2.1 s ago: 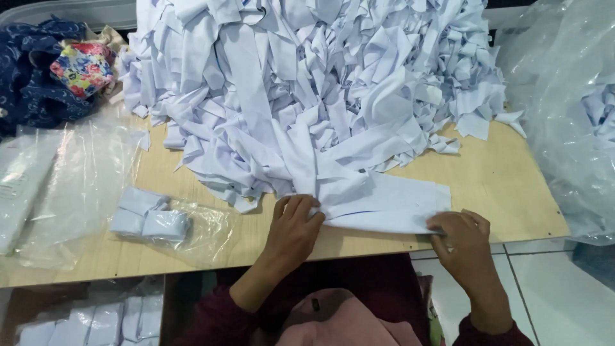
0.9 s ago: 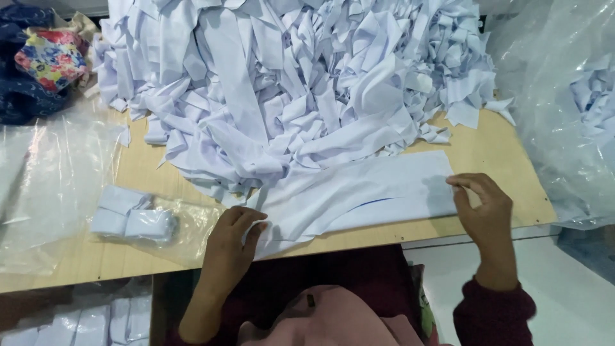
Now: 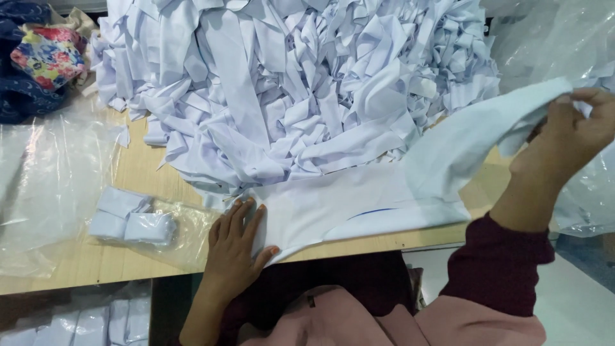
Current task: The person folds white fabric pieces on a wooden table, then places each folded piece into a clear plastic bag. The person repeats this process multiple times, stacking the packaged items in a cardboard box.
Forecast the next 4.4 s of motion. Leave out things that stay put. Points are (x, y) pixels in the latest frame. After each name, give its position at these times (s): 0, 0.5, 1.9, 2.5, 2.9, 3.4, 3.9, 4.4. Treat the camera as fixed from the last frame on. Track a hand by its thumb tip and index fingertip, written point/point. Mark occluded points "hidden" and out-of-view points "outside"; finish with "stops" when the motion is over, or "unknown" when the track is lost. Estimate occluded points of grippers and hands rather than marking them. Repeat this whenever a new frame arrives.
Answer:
large white fabric piece: (351, 207) (348, 199) (352, 230) stops
smaller white fabric piece: (476, 130) (414, 62) (413, 62) (362, 220) (324, 218) (357, 225) (367, 193) (353, 208)
left hand: (276, 247)/(262, 209) (273, 239)/(273, 214) (300, 222)/(300, 197) (291, 236)/(296, 209) (248, 241)/(254, 218) (245, 234)/(250, 228) (255, 213)/(262, 203) (270, 239)/(274, 231)
right hand: (558, 102)/(576, 98) (375, 223)/(344, 212) (426, 61)/(429, 58) (462, 143)/(448, 164) (393, 251)/(392, 230) (489, 201)/(484, 199) (485, 161)/(478, 158) (452, 237)/(448, 230)

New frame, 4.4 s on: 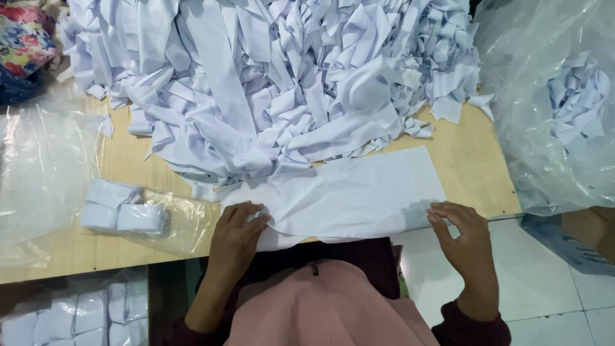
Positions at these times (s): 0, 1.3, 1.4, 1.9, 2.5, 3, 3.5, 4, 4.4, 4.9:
large white fabric piece: (341, 211) (343, 211) (340, 212) (331, 201) (329, 204) (326, 203) (325, 202) (323, 203) (324, 198) (319, 201)
smaller white fabric piece: (341, 192) (343, 202) (340, 202) (333, 185) (332, 188) (329, 189) (328, 189) (319, 189) (311, 179) (320, 180)
left hand: (263, 223)/(267, 215) (262, 221)/(256, 217) (251, 210)/(255, 204) (244, 193)/(242, 183) (244, 241)/(245, 240) (243, 237)/(245, 234) (237, 208)/(239, 198) (236, 196)/(234, 189) (232, 182)/(229, 183) (227, 185)/(228, 181)
right hand: (431, 218)/(428, 211) (446, 204)/(428, 202) (442, 193)/(425, 190) (416, 158)/(418, 149) (425, 215)/(422, 210) (425, 207)/(423, 210) (410, 178)/(409, 175) (327, 174)/(331, 176) (331, 150)/(327, 138) (404, 162)/(414, 144)

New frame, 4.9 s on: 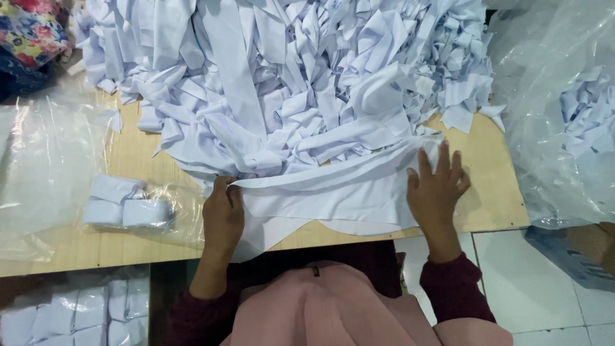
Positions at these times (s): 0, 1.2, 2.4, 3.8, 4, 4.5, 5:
large white fabric piece: (327, 207) (309, 210) (341, 209) (343, 211) (342, 207) (341, 200) (340, 196)
smaller white fabric piece: (327, 185) (314, 190) hidden hidden hidden hidden hidden
left hand: (233, 187)/(235, 182) (222, 214)/(222, 205) (319, 241)/(319, 216) (302, 245)/(305, 248) (300, 242)/(304, 236) (302, 219)/(299, 210) (301, 223)/(297, 220)
right hand: (412, 170)/(423, 153) (387, 218)/(382, 204) (371, 233)/(368, 208) (399, 239)/(389, 234) (406, 226)/(390, 218) (378, 225)/(375, 217) (390, 202)/(385, 200)

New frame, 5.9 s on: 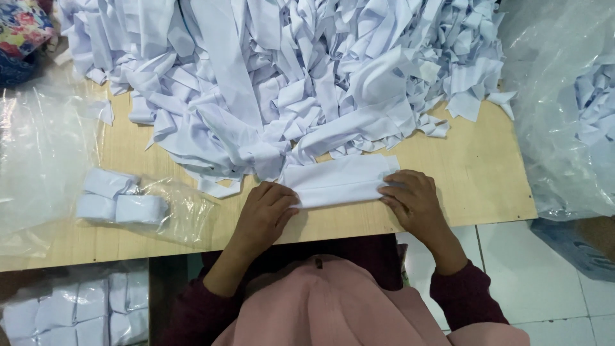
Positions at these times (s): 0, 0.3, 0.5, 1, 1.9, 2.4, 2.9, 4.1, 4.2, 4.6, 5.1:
large white fabric piece: (338, 183) (336, 179) (335, 174) (335, 176) (320, 194) (316, 200) (314, 203) (313, 200) (313, 199) (309, 198) (294, 194)
left hand: (300, 208)/(297, 203) (292, 181)/(290, 180) (289, 172)/(286, 173) (286, 182)/(283, 175) (273, 169)/(281, 170) (262, 163)/(276, 147) (329, 236)/(335, 224) (313, 208)/(315, 204) (312, 209)/(316, 205) (305, 210)/(299, 194) (289, 209)/(280, 199)
right hand: (383, 196)/(381, 191) (381, 169)/(381, 167) (377, 163)/(378, 160) (377, 170)/(379, 162) (362, 225)/(357, 221) (347, 241)/(352, 238) (367, 236)/(351, 241) (345, 221)/(324, 213) (339, 216)/(324, 215) (328, 208)/(313, 203) (293, 183)/(286, 180)

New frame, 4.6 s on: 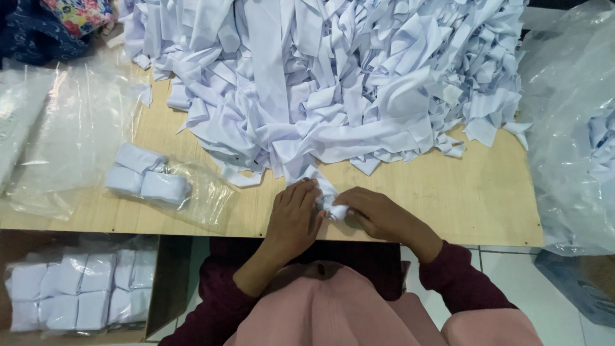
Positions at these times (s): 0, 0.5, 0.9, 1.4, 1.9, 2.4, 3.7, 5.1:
large white fabric piece: (330, 199) (316, 193) (316, 192) (322, 200) (324, 206) (327, 210) (309, 212) (301, 226)
left hand: (324, 210)/(320, 194) (310, 207)/(302, 197) (323, 208)/(310, 197) (322, 213)/(311, 199) (316, 207)/(312, 201) (317, 215)/(318, 200) (309, 221)/(300, 214) (297, 241)/(295, 235)
right hand: (347, 211)/(334, 204) (316, 183)/(309, 180) (318, 180)/(313, 178) (336, 203)/(339, 182) (331, 196)/(325, 192) (334, 207)/(332, 197) (324, 221)/(321, 217) (320, 240)/(311, 227)

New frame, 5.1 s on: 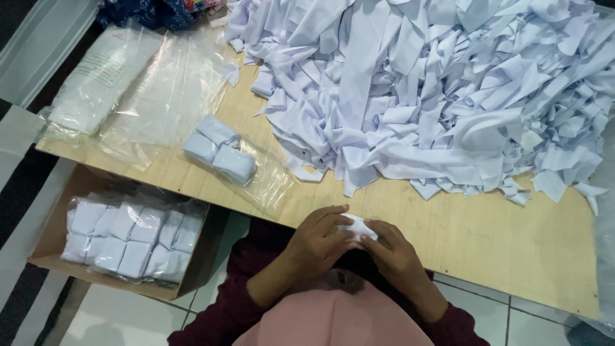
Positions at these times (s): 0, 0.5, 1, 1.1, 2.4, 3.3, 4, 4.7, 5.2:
large white fabric piece: (357, 228) (357, 227) (357, 228) (357, 229) (317, 202) (301, 175) (294, 184) (289, 168) (285, 159)
clear plastic bag of folded fabric: (234, 161) (242, 166) (256, 176) (256, 175) (257, 178) (257, 174) stops
left hand: (355, 240)/(354, 234) (279, 199)/(281, 196) (273, 183)/(267, 177) (280, 188)/(268, 175) (307, 183)/(304, 185) (282, 183)/(283, 176) (289, 171)/(294, 169) (282, 189)/(281, 173) (295, 192)/(301, 170)
right hand: (367, 246)/(364, 231) (367, 247)/(363, 235) (367, 247)/(363, 235) (363, 247)/(363, 235) (321, 213)/(322, 204) (306, 189)/(303, 179) (295, 194)/(291, 184) (294, 184)/(294, 175) (299, 172)/(299, 171)

